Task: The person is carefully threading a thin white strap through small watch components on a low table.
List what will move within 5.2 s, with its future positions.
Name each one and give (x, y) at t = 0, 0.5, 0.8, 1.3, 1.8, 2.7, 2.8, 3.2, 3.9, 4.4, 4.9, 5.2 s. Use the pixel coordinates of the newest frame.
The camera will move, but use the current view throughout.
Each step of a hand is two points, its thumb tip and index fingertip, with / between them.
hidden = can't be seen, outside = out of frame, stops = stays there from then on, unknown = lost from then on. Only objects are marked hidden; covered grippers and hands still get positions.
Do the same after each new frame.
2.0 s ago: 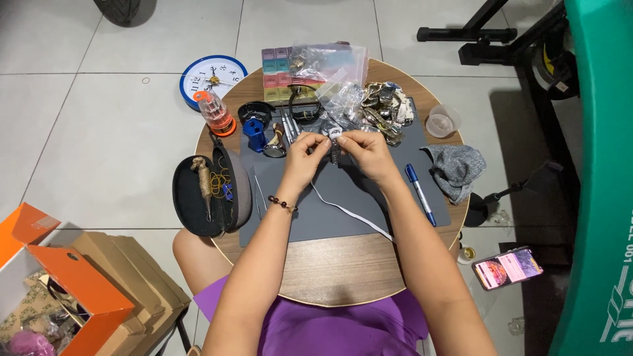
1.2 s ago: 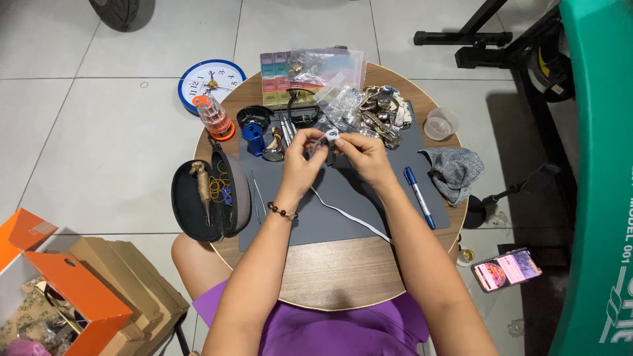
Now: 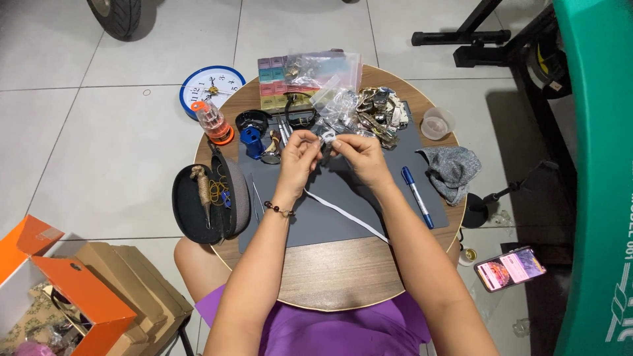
silver metal-link wristwatch: (327, 148) (326, 150) (321, 158) (325, 158) (320, 152) (324, 161) (324, 162) (327, 161) (327, 163) (331, 155) (331, 163) (330, 161)
thin white strap: (336, 209) (337, 204) (336, 203) (336, 205) (333, 202) (341, 207) (342, 208) (345, 203) (341, 197) (309, 164) (314, 211) (312, 206)
left hand: (317, 142)/(316, 137) (320, 150)/(325, 142) (322, 147)/(321, 152) (322, 142)/(326, 144) (317, 141)/(321, 142) (323, 161)/(323, 152) (322, 158)/(324, 153) (323, 161)/(323, 154) (315, 151)/(313, 156) (284, 182)/(290, 199) (285, 260)/(291, 254) (326, 158)/(317, 152)
right hand: (336, 143)/(331, 142) (332, 144)/(327, 143) (326, 158)/(322, 156) (338, 149)/(330, 146) (325, 148)/(320, 151) (330, 160)/(330, 157) (330, 163)/(328, 160) (335, 155)/(332, 157) (327, 156)/(328, 156) (331, 150)/(331, 148) (331, 154)/(331, 151) (331, 155)/(330, 152)

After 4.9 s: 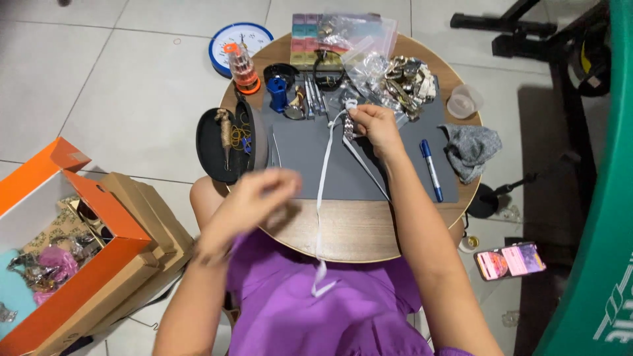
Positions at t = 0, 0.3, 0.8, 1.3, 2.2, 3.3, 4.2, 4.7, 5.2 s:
silver metal-link wristwatch: (349, 121) (348, 121) (345, 123) (328, 120) (330, 120) (334, 110) (327, 115) (332, 110) (327, 107)
thin white strap: (325, 166) (324, 163) (313, 175) (380, 111) (303, 178) (331, 171) (334, 171) (328, 169) (335, 171)
left hand: (294, 194)/(300, 192) (344, 118)/(336, 113) (342, 124)/(342, 122) (319, 109)/(323, 112) (328, 115)/(329, 114) (332, 120)/(336, 118) (336, 127)/(338, 123) (339, 134)/(334, 125) (326, 125)/(335, 122)
right hand: (351, 111)/(351, 109) (350, 112)/(349, 110) (351, 122)/(347, 124) (493, 129)/(486, 115) (338, 116)/(338, 121) (345, 113)/(344, 116) (336, 119)/(337, 124) (340, 114)/(335, 116) (337, 120)/(334, 122)

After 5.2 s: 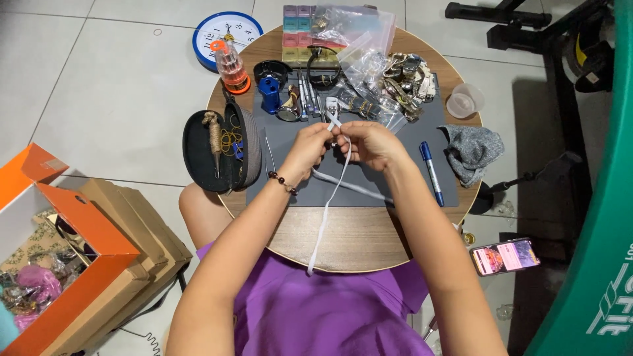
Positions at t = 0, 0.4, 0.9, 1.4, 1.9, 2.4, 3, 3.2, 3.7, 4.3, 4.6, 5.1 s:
silver metal-link wristwatch: (331, 115) (332, 115) (333, 115) (337, 116) (336, 115) (338, 116) (338, 122) (337, 124) (337, 123) (337, 128) stops
thin white strap: (339, 181) (343, 183) (340, 178) (338, 175) (335, 169) (333, 168) (331, 166) (332, 165) (370, 133) (345, 177) (343, 178) (342, 182)
left hand: (331, 134)/(338, 130) (329, 126)/(333, 126) (335, 115)/(336, 124) (333, 118)/(330, 122) (335, 124)/(328, 115) (338, 125)/(333, 116) (336, 125)/(332, 115) (336, 124)/(331, 115) (337, 124)/(333, 114) (334, 126)/(338, 114) (329, 123)/(328, 117) (320, 127)/(317, 129)
right hand: (341, 128)/(338, 130) (342, 131)/(340, 135) (341, 128)/(340, 105) (342, 126)/(337, 121) (349, 122)/(341, 106) (349, 121)/(344, 119) (354, 136)/(349, 115) (400, 118)/(395, 108) (400, 91)/(398, 83) (345, 109)/(350, 123) (357, 99)/(360, 111) (366, 115)/(369, 123)

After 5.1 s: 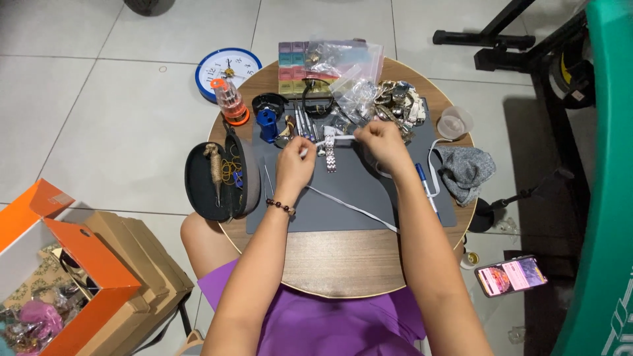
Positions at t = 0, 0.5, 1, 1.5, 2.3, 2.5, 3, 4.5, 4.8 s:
silver metal-link wristwatch: (330, 151) (330, 149) (340, 137) (342, 136) (342, 144) (340, 146) (337, 144) (345, 139) (349, 137)
left hand: (314, 149)/(312, 151) (332, 147)/(323, 142) (344, 146)/(343, 131) (347, 150)/(346, 133) (345, 144)/(342, 126) (341, 141)/(341, 134) (337, 147)/(340, 136) (345, 150)/(345, 140) (347, 143)/(350, 135)
right hand: (358, 136)/(361, 143) (355, 146)/(347, 149) (345, 141)/(347, 130) (343, 138)/(349, 130) (349, 131)/(349, 140) (351, 131)/(349, 140) (376, 132)/(376, 142) (346, 142)/(348, 145) (356, 134)/(355, 142)

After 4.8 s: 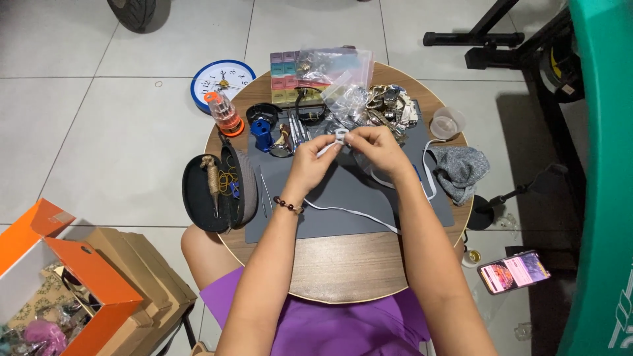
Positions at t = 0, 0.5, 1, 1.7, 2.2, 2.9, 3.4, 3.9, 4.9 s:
silver metal-link wristwatch: (340, 143) (337, 149) (334, 136) (338, 146) (329, 147) (335, 151) (336, 155) (332, 151) (328, 151)
left hand: (338, 149)/(342, 141) (335, 148)/(338, 144) (334, 150)/(334, 146) (339, 160)/(340, 147) (331, 151)/(331, 145) (326, 148)/(329, 138) (331, 150)/(333, 139) (326, 146)/(323, 142) (324, 151)/(324, 143)
right hand: (347, 140)/(347, 147) (352, 137)/(349, 142) (339, 138)/(335, 134) (339, 145)/(335, 141) (343, 145)/(340, 142) (336, 143)/(337, 146) (331, 152)/(333, 148) (337, 159)/(329, 143) (331, 155)/(328, 143)

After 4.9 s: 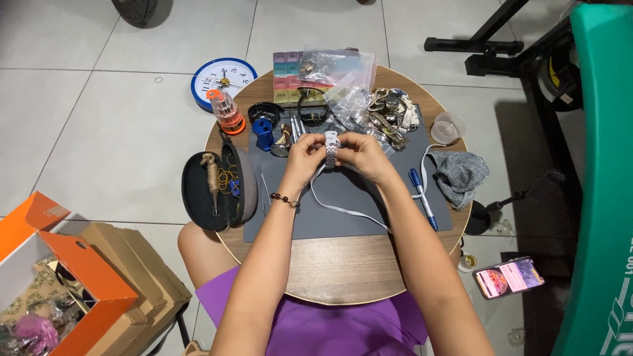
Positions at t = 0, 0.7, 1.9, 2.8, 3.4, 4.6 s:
thin white strap: (342, 210) (341, 206) (353, 168) (394, 144) (414, 164) (411, 171)
left hand: (328, 150)/(327, 142) (323, 137)/(326, 135) (324, 135)/(328, 135) (320, 131)/(325, 129) (323, 131)/(326, 133) (326, 133)/(329, 135)
right hand: (334, 153)/(332, 142) (341, 150)/(336, 146) (356, 151)/(358, 147) (485, 158)/(487, 151) (343, 128)/(340, 126) (342, 145)/(340, 143)

